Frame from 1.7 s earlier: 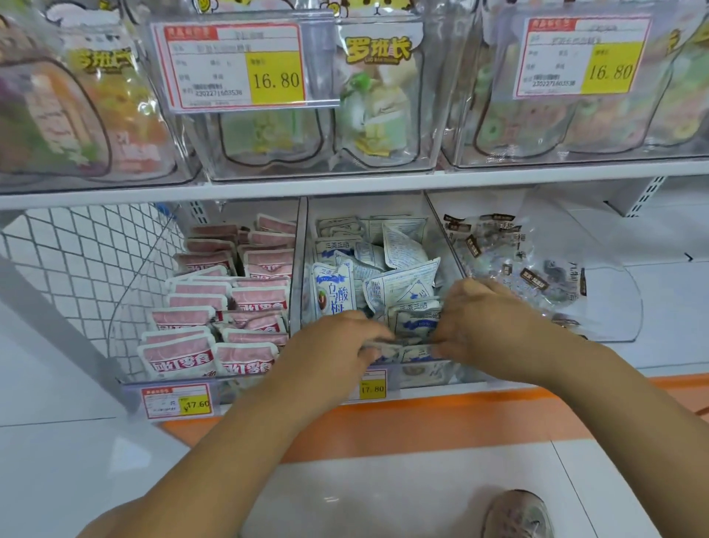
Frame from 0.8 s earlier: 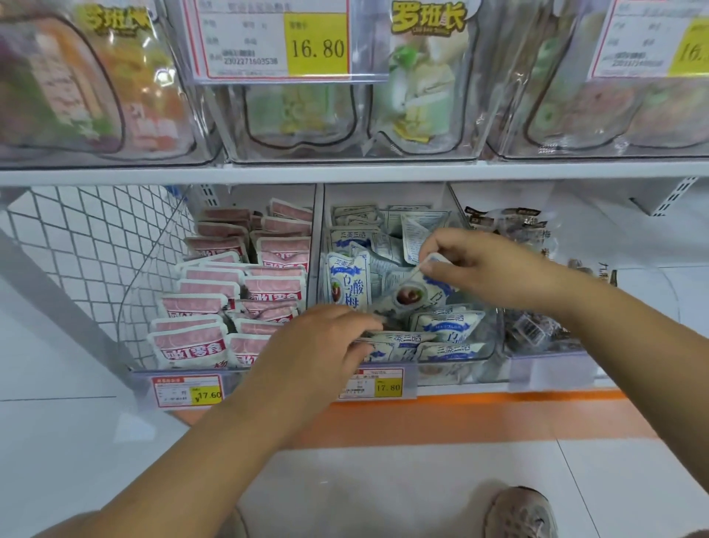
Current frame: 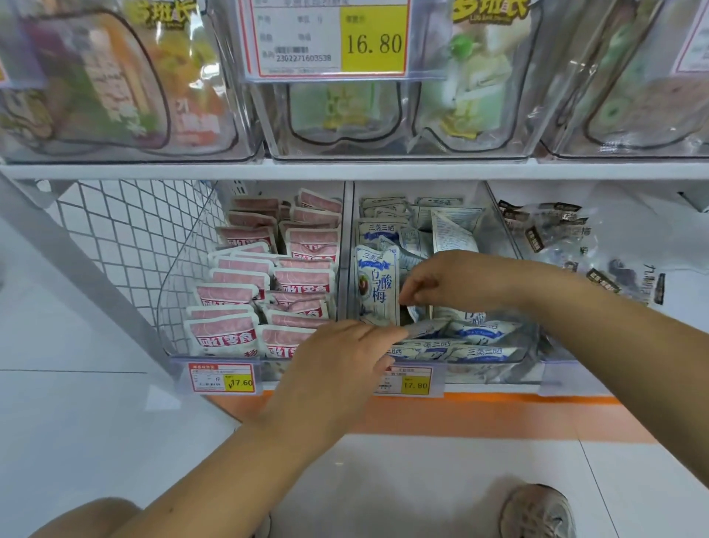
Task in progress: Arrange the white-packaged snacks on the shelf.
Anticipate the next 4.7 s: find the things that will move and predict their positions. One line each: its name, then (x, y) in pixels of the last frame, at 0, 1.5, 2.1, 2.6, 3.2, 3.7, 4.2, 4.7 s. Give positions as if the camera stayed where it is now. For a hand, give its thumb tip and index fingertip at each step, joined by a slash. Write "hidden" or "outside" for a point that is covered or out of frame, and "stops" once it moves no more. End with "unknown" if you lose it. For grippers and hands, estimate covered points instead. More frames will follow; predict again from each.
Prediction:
white and blue plum snack packet: (419, 328) (398, 315) hidden hidden hidden hidden hidden hidden
white and blue plum snack packet: hidden (410, 256) (415, 280) (416, 277) (425, 256) (417, 317) (395, 326) hidden
left hand: (395, 349)/(417, 319) (364, 370)/(401, 342) (407, 329)/(412, 312) (398, 310)/(401, 280) (385, 273)/(374, 229) (391, 344)/(383, 321) (383, 342)/(379, 299) (380, 345)/(384, 317)
right hand: (412, 295)/(395, 303) (426, 249)/(425, 245) (411, 280)/(418, 287) (445, 268)/(426, 250) (463, 247)/(443, 233) (428, 342)/(405, 296) (397, 316)/(393, 298) (353, 266)/(345, 254)

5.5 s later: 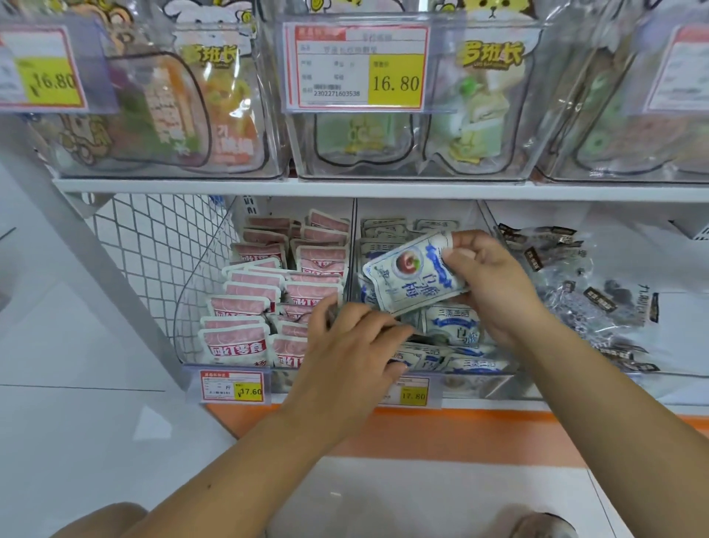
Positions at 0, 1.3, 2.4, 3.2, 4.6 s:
white and blue plum snack packet: (413, 272) (451, 318) hidden hidden hidden
white and blue plum snack packet: (462, 260) (462, 260) (446, 269) (470, 289) (471, 313)
left hand: (407, 363)/(406, 329) (424, 343)/(440, 299) (433, 359)/(441, 345) (445, 311)/(442, 298) (461, 297)/(460, 274)
right hand: (441, 249)/(441, 246) (464, 324)/(447, 307) (443, 300)/(442, 308) (500, 277)/(472, 271) (495, 317)/(479, 298)

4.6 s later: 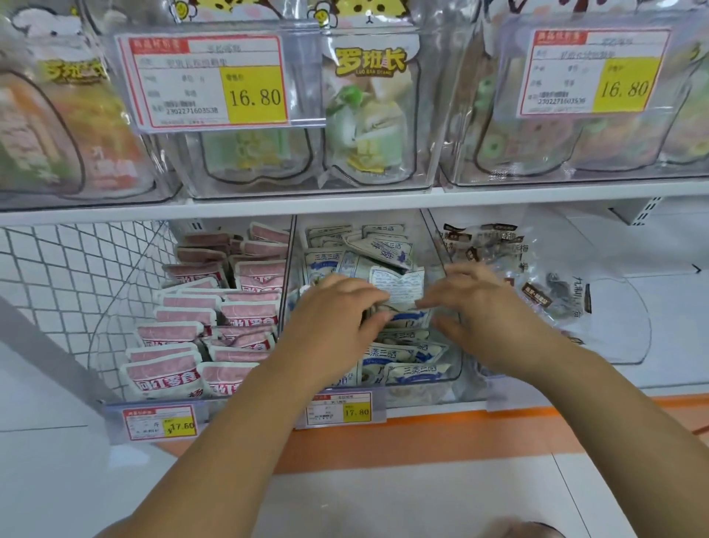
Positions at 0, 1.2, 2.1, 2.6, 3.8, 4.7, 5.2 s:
white and blue plum snack packet: (397, 286) (397, 312) (416, 258) (453, 241) (395, 310) hidden hidden
white and blue plum snack packet: (380, 251) (380, 251) (380, 251) (380, 251) (359, 282) (377, 274) (390, 254)
left hand: (391, 306)/(393, 281) (373, 280)/(374, 278) (378, 270)/(374, 280) (394, 303)/(395, 272) (385, 336)/(390, 304) (370, 294)/(340, 244) (377, 280)/(369, 268)
right hand: (430, 321)/(414, 303) (384, 346)/(371, 282) (435, 277)/(440, 238) (445, 246)/(460, 233) (369, 304)/(358, 265) (399, 276)/(395, 274) (399, 254)/(413, 245)

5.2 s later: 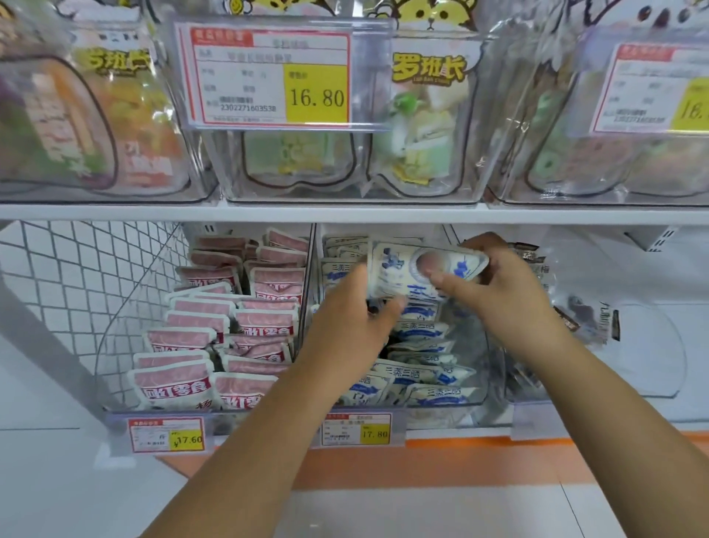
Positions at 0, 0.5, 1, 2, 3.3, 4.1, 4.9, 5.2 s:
white and blue plum snack packet: (423, 270) (413, 315) (424, 323) hidden hidden hidden hidden hidden
white and blue plum snack packet: hidden hidden hidden (404, 309) (353, 277) (482, 328) (444, 385) (431, 389)
left hand: (406, 296)/(396, 283) (405, 330)/(394, 295) (400, 329)/(409, 301) (366, 294)/(373, 252) (351, 288)/(344, 273) (415, 358)/(408, 334) (412, 378)/(406, 332) (398, 368)/(396, 339)
right hand: (431, 270)/(446, 262) (410, 319)/(414, 314) (429, 303)/(400, 297) (402, 307)/(390, 286) (370, 300)/(374, 277) (476, 324)/(475, 313) (449, 385)/(447, 377) (438, 386)/(441, 386)

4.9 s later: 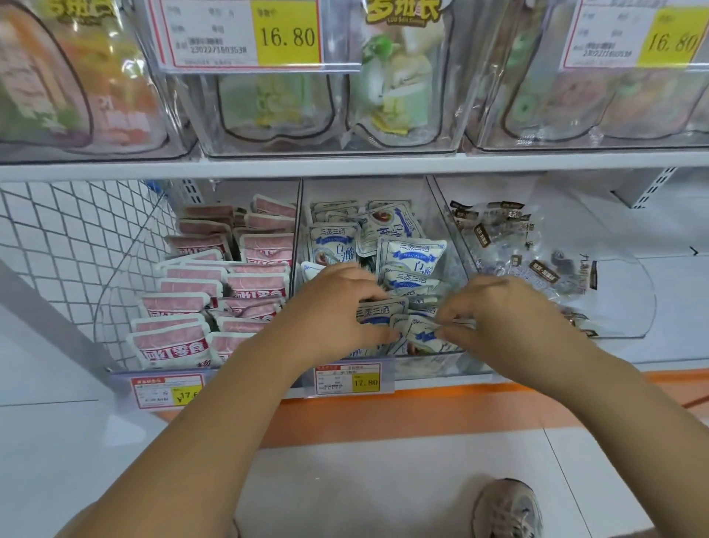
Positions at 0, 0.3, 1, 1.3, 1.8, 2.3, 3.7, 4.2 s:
white and blue plum snack packet: (428, 333) (417, 340) (409, 339) stops
white and blue plum snack packet: (380, 312) (382, 314) (348, 302) (337, 318) (337, 325) hidden hidden hidden
white and blue plum snack packet: hidden hidden (328, 266) (328, 266) (328, 266) (329, 277) (336, 281) hidden
left hand: (399, 331)/(393, 290) (386, 323)/(384, 297) (334, 344)/(333, 338) (329, 341)/(326, 302) (332, 336)/(331, 307) (335, 340)/(328, 309) (350, 343)/(317, 252) (352, 339)/(336, 273)
right hand: (434, 335)/(431, 329) (424, 338)/(427, 339) (357, 286)/(362, 291) (339, 317)/(340, 309) (345, 301)/(345, 281) (340, 281)/(342, 262) (349, 294)/(330, 275) (352, 262)/(372, 261)

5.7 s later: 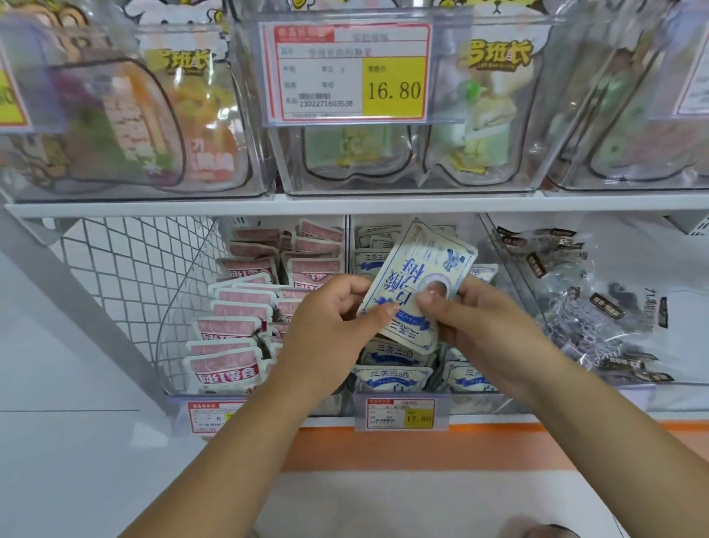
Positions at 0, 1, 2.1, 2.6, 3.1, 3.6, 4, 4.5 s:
white and blue plum snack packet: (419, 283) (376, 291) hidden hidden hidden hidden hidden hidden
white and blue plum snack packet: (434, 248) (434, 248) hidden (428, 248) (435, 250) (387, 261) (370, 270) (379, 258)
left hand: (394, 305)/(390, 294) (392, 361)/(385, 335) (405, 344)/(392, 286) (431, 324)/(403, 279) (435, 302)/(402, 267) (436, 318)/(405, 279) (430, 315)/(402, 272) (428, 305)/(404, 260)
right hand: (421, 297)/(417, 289) (372, 290)/(380, 297) (380, 281)/(367, 271) (452, 247)/(429, 242) (446, 257)/(435, 236) (382, 274)/(375, 257) (376, 275)/(395, 274) (442, 261)/(435, 254)

